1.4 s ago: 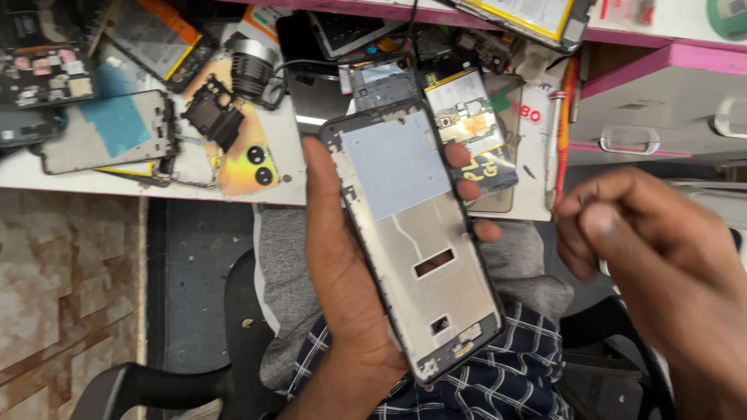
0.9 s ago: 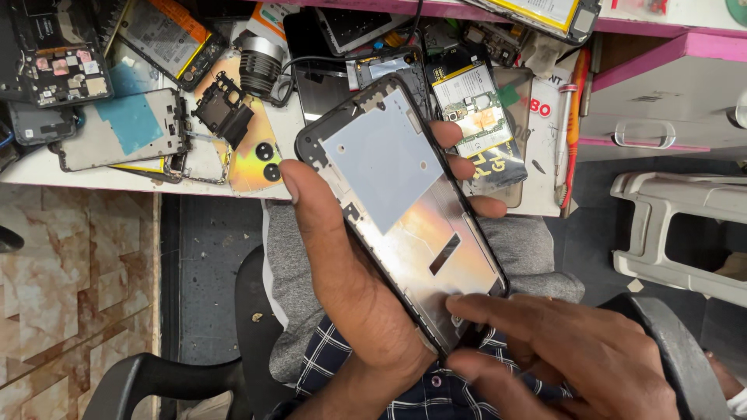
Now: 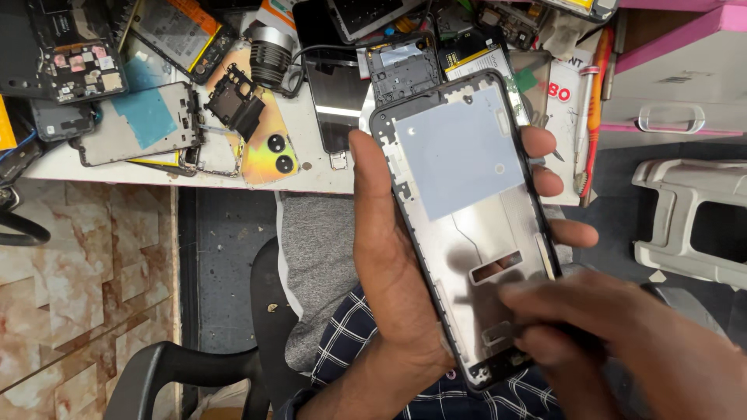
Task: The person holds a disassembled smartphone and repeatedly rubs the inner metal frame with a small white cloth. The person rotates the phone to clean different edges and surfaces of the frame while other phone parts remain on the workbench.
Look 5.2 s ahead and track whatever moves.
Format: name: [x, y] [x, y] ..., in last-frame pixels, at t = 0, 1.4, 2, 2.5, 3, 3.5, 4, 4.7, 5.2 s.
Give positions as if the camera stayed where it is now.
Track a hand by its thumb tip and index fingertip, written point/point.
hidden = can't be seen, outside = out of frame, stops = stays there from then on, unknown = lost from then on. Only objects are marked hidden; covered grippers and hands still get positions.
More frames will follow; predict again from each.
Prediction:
black phone frame with silver inner plate: [467, 228] [493, 170] [452, 220] [470, 232] [465, 232] [466, 229] [459, 211] [530, 184] [472, 221]
left hand: [349, 154]/[513, 156] [485, 265]/[464, 129] [353, 160]/[466, 157] [356, 157]/[496, 159] [360, 172]/[495, 170] [365, 171]/[498, 170] [368, 178]/[490, 169] [513, 267]/[504, 158] [400, 170]/[485, 139]
right hand: [544, 335]/[540, 307] [528, 374]/[513, 330] [581, 367]/[581, 350] [596, 306]/[595, 290] [490, 321]/[489, 304] [497, 323]/[488, 309] [488, 351]/[488, 299] [525, 359]/[511, 316] [552, 367]/[537, 350]

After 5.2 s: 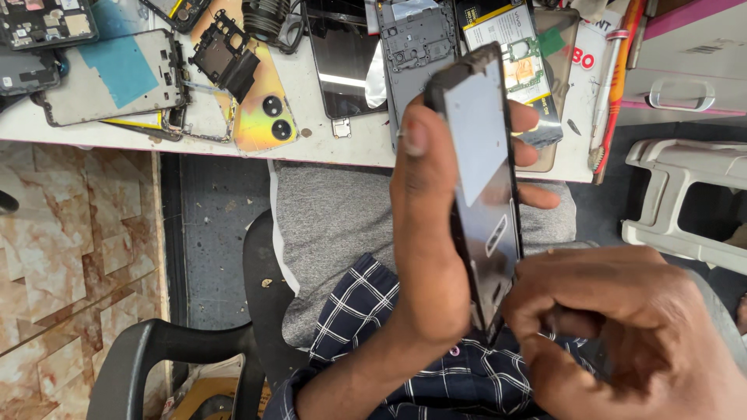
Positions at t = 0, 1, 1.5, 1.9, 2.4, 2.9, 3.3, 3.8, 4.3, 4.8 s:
black phone frame with silver inner plate: [481, 192] [495, 160] [475, 179] [458, 193] [479, 205] [478, 205] [476, 205] [471, 206] [456, 203] [443, 201]
left hand: [401, 134]/[494, 100] [459, 197]/[482, 110] [430, 186]/[462, 105] [347, 136]/[488, 130] [362, 147]/[515, 144] [356, 143]/[516, 152] [355, 141]/[512, 145] [360, 137]/[509, 142] [340, 137]/[488, 130] [318, 127]/[462, 114]
right hand: [559, 345]/[544, 327] [503, 339]/[500, 302] [541, 356]/[536, 337] [636, 247]/[635, 243] [509, 333]/[500, 300] [497, 335]/[484, 300] [498, 332]/[482, 302] [491, 326]/[477, 301] [488, 310]/[479, 293] [487, 338]/[471, 315]

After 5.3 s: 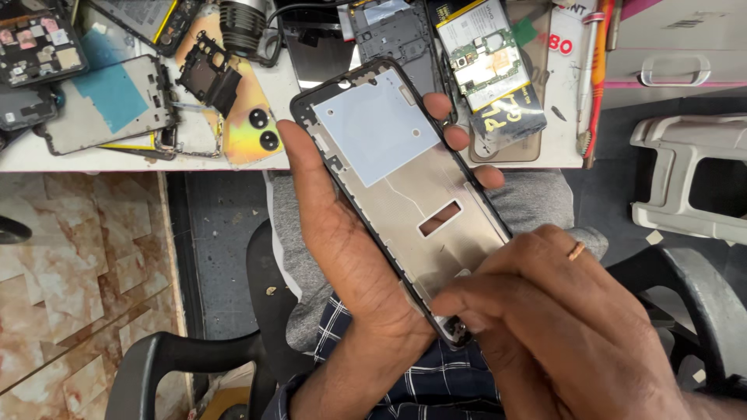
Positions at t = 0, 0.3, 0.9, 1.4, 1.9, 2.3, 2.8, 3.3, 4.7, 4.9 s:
black phone frame with silver inner plate: [405, 198] [406, 197] [407, 195] [404, 196] [409, 197] [420, 205] [415, 199] [376, 183] [396, 176] [382, 181]
thin metal scraper blade: hidden hidden hidden hidden hidden hidden hidden [532, 341] [545, 339] [547, 356]
left hand: [279, 141]/[406, 111] [278, 144]/[399, 105] [283, 136]/[405, 119] [288, 138]/[397, 112] [289, 126]/[396, 104] [305, 132]/[417, 112] [292, 135]/[405, 113] [249, 216]/[358, 116] [238, 195]/[379, 109] [237, 208]/[386, 111]
right hand: [473, 312]/[462, 301] [472, 307]/[464, 296] [485, 312]/[474, 296] [483, 332]/[461, 302] [502, 330]/[483, 305] [488, 309]/[476, 290] [488, 320]/[489, 285] [473, 337]/[485, 304] [488, 345]/[488, 320] [485, 340]/[496, 322]

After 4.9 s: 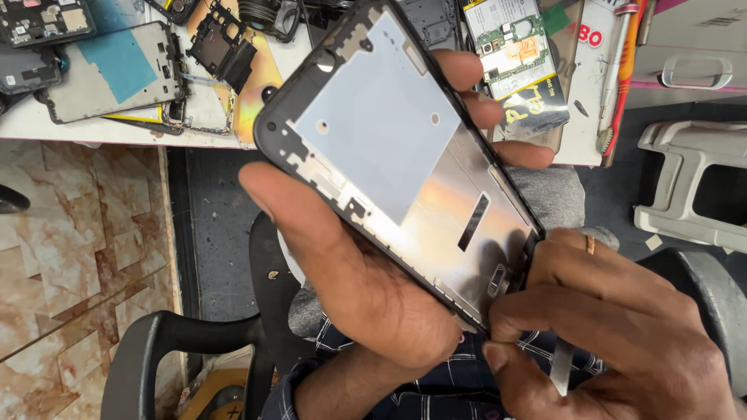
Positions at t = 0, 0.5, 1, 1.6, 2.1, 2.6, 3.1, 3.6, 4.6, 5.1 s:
black phone frame with silver inner plate: [403, 175] [395, 169] [415, 177] [419, 183] [419, 186] [429, 194] [451, 212] [438, 209] stops
thin metal scraper blade: [561, 365] [606, 343] hidden hidden hidden hidden hidden hidden hidden hidden
left hand: [247, 196]/[411, 100] [248, 156]/[389, 89] [273, 130]/[417, 104] [292, 121]/[416, 108] [286, 112]/[419, 102] [300, 103]/[450, 97] [337, 104]/[480, 117] [318, 119]/[454, 113] [314, 114]/[458, 116] [314, 112]/[452, 112]
right hand: [496, 345]/[508, 327] [536, 324]/[564, 319] [530, 305]/[536, 284] [495, 337]/[489, 311] [512, 338]/[486, 312] [492, 346]/[473, 321] [483, 347]/[467, 332] [468, 329]/[480, 314] [478, 330]/[475, 308] [479, 345]/[468, 319]

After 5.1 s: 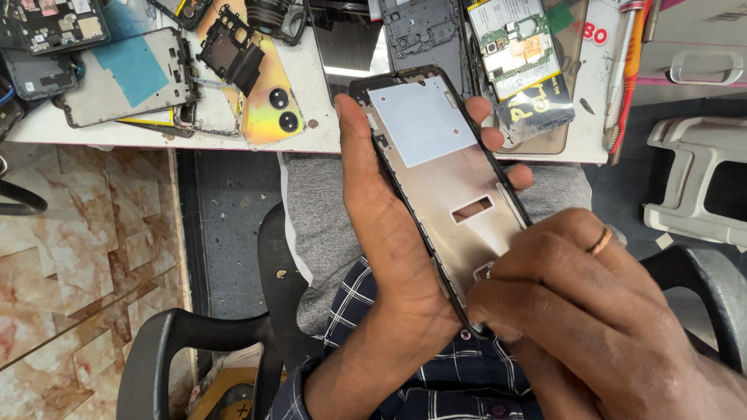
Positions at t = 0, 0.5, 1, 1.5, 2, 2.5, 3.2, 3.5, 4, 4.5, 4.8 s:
black phone frame with silver inner plate: [446, 196] [438, 193] [448, 192] [456, 198] [456, 194] [454, 201] [441, 193] [438, 192] [433, 190] [422, 187] [424, 188]
thin metal scraper blade: hidden hidden hidden hidden [587, 183] [475, 297] [471, 310] [470, 309] [464, 309] [462, 322] [463, 334]
left hand: [326, 107]/[458, 106] [321, 114]/[451, 106] [330, 101]/[471, 106] [348, 87]/[475, 106] [359, 106]/[456, 110] [363, 109]/[472, 101] [332, 117]/[444, 103] [329, 116]/[442, 98] [327, 117]/[432, 93] [305, 127]/[411, 89] [307, 122]/[416, 99]
right hand: [487, 332]/[476, 306] [483, 311]/[485, 304] [490, 348]/[475, 324] [524, 292]/[509, 283] [643, 221]/[633, 210] [529, 306]/[508, 284] [517, 323]/[492, 300] [514, 322]/[490, 299] [504, 322]/[493, 299] [505, 342]/[487, 312] [503, 348]/[490, 327]

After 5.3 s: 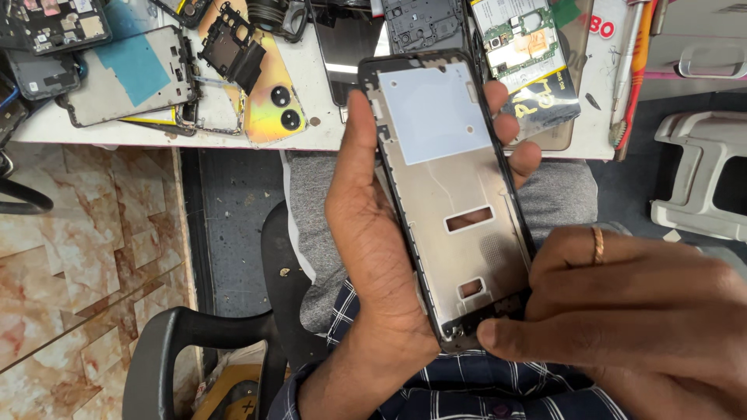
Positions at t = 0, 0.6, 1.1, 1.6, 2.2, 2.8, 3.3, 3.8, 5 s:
black phone frame with silver inner plate: [452, 196] [469, 201] [391, 215] [368, 192] [401, 187] [411, 184] [369, 175] [365, 182] [404, 192]
thin metal scraper blade: [465, 343] [476, 340] [612, 98] [631, 100] stops
dark grey phone back housing: [428, 26] [428, 26] [428, 26] [428, 26] [428, 26] [462, 30] [444, 40] stops
left hand: [345, 110]/[459, 102] [372, 94]/[495, 108] [303, 135]/[398, 115] [288, 120]/[376, 107] [326, 125]/[393, 111] [337, 124]/[397, 111] [289, 125]/[354, 102] [286, 134]/[344, 119] [321, 137]/[385, 124]
right hand: [524, 367]/[493, 340] [554, 346]/[507, 324] [648, 104]/[628, 83] [679, 52]/[679, 41] [591, 75]/[597, 52] [481, 158]/[509, 99] [491, 162]/[501, 141] outside outside

